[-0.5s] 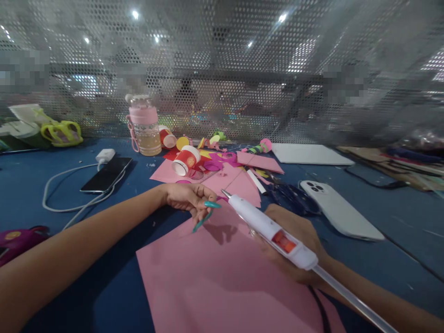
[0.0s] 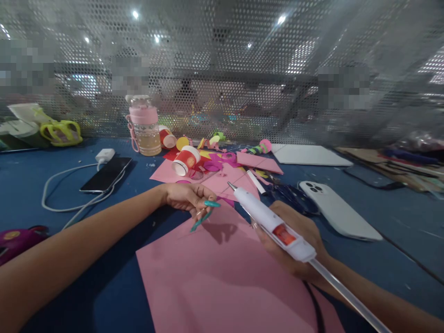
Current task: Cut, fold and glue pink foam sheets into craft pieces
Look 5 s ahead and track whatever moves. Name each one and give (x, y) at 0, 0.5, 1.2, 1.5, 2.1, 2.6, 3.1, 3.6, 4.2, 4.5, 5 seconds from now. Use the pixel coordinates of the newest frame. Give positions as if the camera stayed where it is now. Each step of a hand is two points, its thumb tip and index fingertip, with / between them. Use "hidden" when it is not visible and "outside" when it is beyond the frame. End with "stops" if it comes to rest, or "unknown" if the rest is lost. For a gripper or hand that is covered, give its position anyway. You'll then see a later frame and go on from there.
white hot glue gun: (272, 227) (263, 238) (265, 229) (259, 238) (288, 181) (127, 175) (138, 174) stops
large pink foam sheet: (226, 282) (226, 282) (226, 282) (226, 282) (226, 282) (226, 282) (226, 282) (226, 282) (235, 287) (241, 292) (240, 312)
left hand: (208, 206)/(208, 211) (207, 206)/(207, 211) (206, 206)/(206, 210) (205, 205)/(206, 210) (178, 162)/(178, 168) (95, 101)/(109, 103) (177, 156)/(173, 171) (210, 163)/(215, 171) outside/(285, 265) outside/(293, 268) outside/(329, 311)
right hand: (259, 226)/(263, 229) (262, 228)/(263, 236) (266, 227)/(263, 233) (265, 230)/(260, 236) (271, 180)/(267, 202) (122, 185)/(130, 170) (208, 192)/(219, 170) (275, 199)/(268, 207) (273, 203)/(269, 209) (276, 201)/(276, 207) (266, 206)/(266, 212)

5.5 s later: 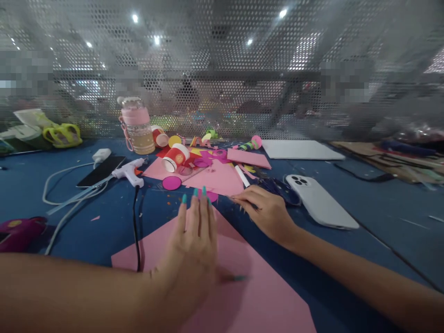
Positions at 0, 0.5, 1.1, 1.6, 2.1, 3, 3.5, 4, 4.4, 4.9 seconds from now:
large pink foam sheet: (210, 285) (211, 290) (201, 300) (203, 290) (199, 288) stops
left hand: (243, 282)/(219, 218) outside/(246, 254) (219, 268)/(196, 205) (206, 245)/(186, 206) (208, 247)/(192, 207) (206, 247)/(196, 203) stops
right hand: (238, 198)/(233, 203) (240, 198)/(236, 203) (223, 202)/(220, 207) (224, 200)/(220, 202) (224, 200)/(220, 203) (225, 202)/(221, 204) (230, 203)/(219, 202) (246, 215)/(221, 200) (245, 217)/(221, 201) (236, 219)/(210, 196)

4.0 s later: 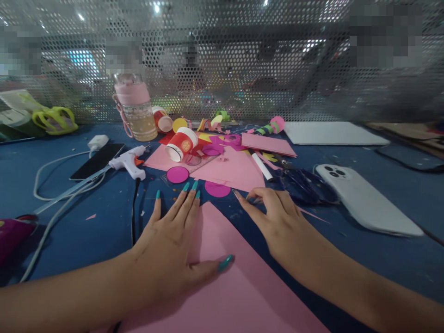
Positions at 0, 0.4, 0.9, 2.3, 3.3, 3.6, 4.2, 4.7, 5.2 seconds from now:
large pink foam sheet: (211, 295) (211, 295) (211, 295) (211, 295) (211, 295) (206, 311) (204, 315) (207, 313) (204, 306)
right hand: (273, 217)/(238, 196) (271, 220)/(237, 198) (261, 223)/(227, 194) (245, 214)/(236, 194) (230, 241)/(240, 221) (232, 239)/(238, 224) (204, 251)/(208, 232) (218, 256)/(199, 220) (221, 257)/(202, 203)

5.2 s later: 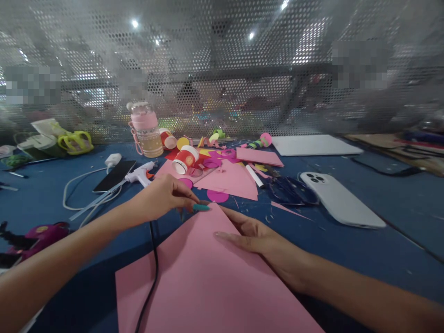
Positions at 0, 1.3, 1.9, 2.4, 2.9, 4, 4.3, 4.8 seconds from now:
large pink foam sheet: (213, 289) (215, 290) (213, 294) (213, 299) (214, 301) (215, 298) (216, 299) (215, 302)
left hand: (196, 204)/(201, 205) (194, 200)/(200, 202) (208, 211)/(217, 205) (204, 210)/(216, 206) (204, 211)/(214, 207) (221, 224)/(225, 213) (217, 198)/(224, 196) (211, 210)/(212, 220)
right hand: (222, 234)/(208, 203) (222, 240)/(215, 235) (220, 237)/(219, 249) (232, 199)/(217, 212) (226, 204)/(217, 211) (233, 203)/(220, 207) (232, 204)/(218, 209) (227, 210)/(213, 216)

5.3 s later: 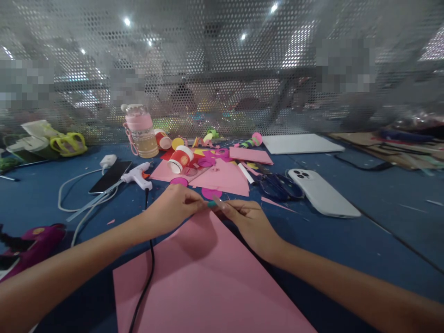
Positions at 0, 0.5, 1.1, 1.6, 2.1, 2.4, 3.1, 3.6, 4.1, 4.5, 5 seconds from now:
large pink foam sheet: (209, 290) (216, 284) (244, 240) (232, 232) (229, 233) (229, 233) (223, 233) (213, 233) (221, 226) stops
left hand: (207, 203)/(197, 217) (195, 189)/(190, 203) (224, 160)/(208, 165) (218, 163)/(202, 167) (217, 172)/(206, 170) (217, 172)/(207, 171) (213, 175)/(207, 173) (199, 160)/(207, 147) (203, 161)/(207, 130) (202, 152)/(209, 136) (209, 155)/(210, 154)
right hand: (218, 203)/(207, 207) (227, 203)/(218, 223) (245, 198)/(255, 200) (242, 192)/(241, 198) (242, 197)/(246, 200) (240, 197)/(238, 200) (236, 191)/(254, 198) (203, 151)/(207, 160) (209, 146)/(211, 158) (213, 145)/(223, 160) (229, 148)/(235, 159)

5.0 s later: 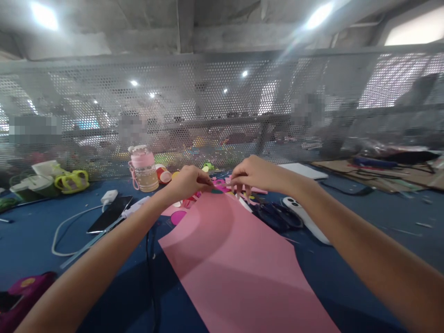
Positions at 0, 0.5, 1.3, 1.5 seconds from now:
left hand: (212, 189)/(213, 188) (208, 187)/(207, 191) (210, 198)/(208, 195) (208, 198)/(208, 196)

